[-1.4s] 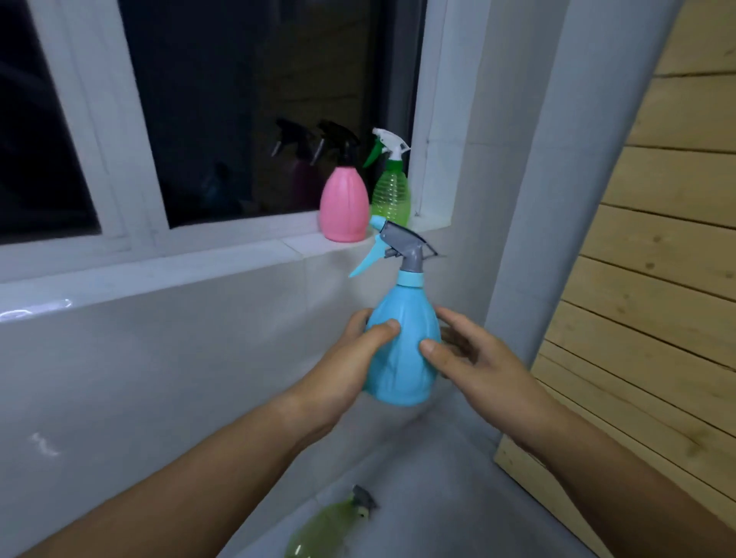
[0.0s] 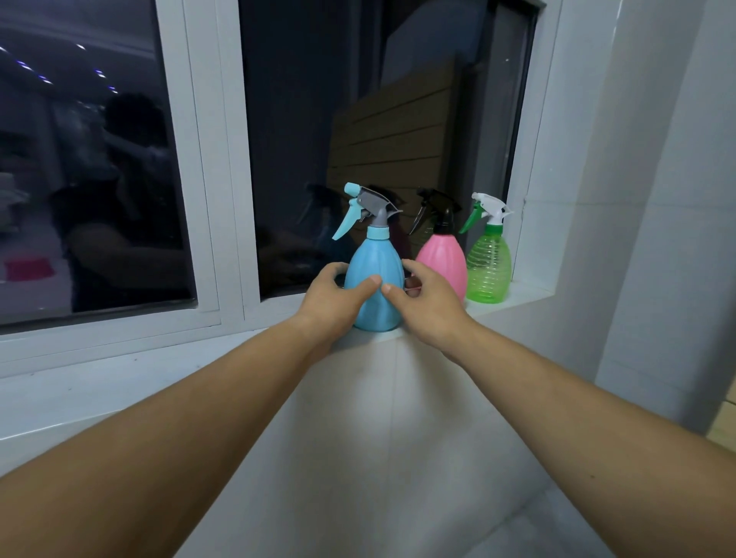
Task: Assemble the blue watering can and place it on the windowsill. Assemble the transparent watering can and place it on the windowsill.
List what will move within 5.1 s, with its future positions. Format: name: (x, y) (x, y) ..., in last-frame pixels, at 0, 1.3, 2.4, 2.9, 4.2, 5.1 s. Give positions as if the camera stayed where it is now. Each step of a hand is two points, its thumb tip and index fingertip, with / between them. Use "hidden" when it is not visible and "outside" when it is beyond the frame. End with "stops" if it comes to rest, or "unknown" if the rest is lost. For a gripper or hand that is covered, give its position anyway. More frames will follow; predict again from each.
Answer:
blue spray bottle: (376, 274) hidden hidden (391, 289) stops
gray spray head with pale green trigger: hidden outside outside (730, 518) (683, 555) outside
left hand: (379, 273)/(353, 264) outside outside outside outside outside
right hand: (380, 284)/(392, 260) outside outside (720, 526)/(713, 542) outside outside/(632, 552)

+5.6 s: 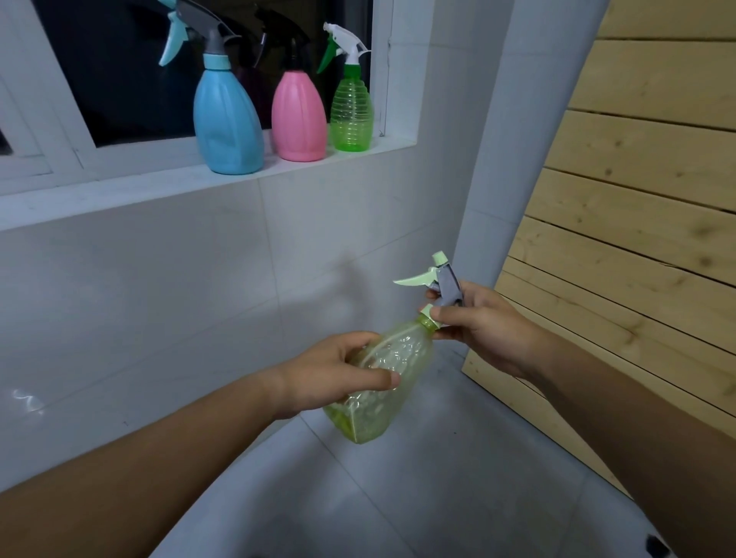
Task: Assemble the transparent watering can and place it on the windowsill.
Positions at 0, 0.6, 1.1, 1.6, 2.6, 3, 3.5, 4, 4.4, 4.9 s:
transparent yellow-green bottle: (379, 382) (380, 383) (375, 384) (377, 377) (379, 380) (379, 363) (385, 361) (388, 356) (363, 307) (171, 138)
gray spray head with pale green trigger: (446, 283) (450, 284) (444, 286) (445, 282) (443, 287) (439, 276) (426, 250) (425, 244) (371, 189) outside
left hand: (398, 378)/(400, 359) (397, 376)/(404, 361) (391, 378)/(399, 361) (394, 371)/(397, 354) (401, 380)/(400, 354) (400, 374)/(394, 345) (405, 364)/(402, 332) (411, 331)/(399, 327) (366, 269)/(364, 278) (153, 118)/(164, 105)
right hand: (428, 312)/(421, 296) (427, 313)/(430, 301) (425, 324)/(424, 304) (419, 306)/(422, 296) (412, 301)/(417, 300) (418, 304)/(418, 293) (428, 285)/(410, 279) (421, 277)/(408, 276) (409, 262)/(402, 257) (184, 166)/(192, 99)

